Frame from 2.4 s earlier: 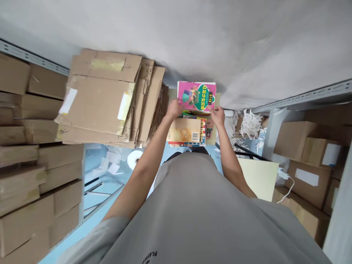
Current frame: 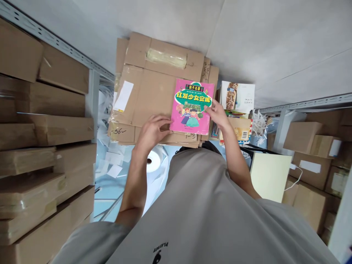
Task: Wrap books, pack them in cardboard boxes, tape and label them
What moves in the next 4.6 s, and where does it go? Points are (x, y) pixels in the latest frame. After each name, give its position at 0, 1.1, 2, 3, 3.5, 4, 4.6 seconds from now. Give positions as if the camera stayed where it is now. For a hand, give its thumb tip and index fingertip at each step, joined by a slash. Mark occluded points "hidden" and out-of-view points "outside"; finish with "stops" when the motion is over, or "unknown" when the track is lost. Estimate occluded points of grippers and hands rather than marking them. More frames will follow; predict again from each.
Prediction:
pink children's book: (192, 106) (292, 182) (323, 220) (315, 216) (320, 221) (323, 224) (319, 219)
left hand: (172, 131)/(175, 123) (290, 177)/(276, 171) (313, 222)/(306, 213) (306, 220)/(303, 214) (324, 218)/(310, 208) (331, 215)/(319, 208) (322, 211)/(315, 201)
right hand: (201, 105)/(203, 99) (302, 198)/(286, 193) (323, 219)/(309, 209) (323, 227)/(306, 214) (327, 236)/(310, 222) (326, 238)/(321, 231) (329, 239)/(318, 228)

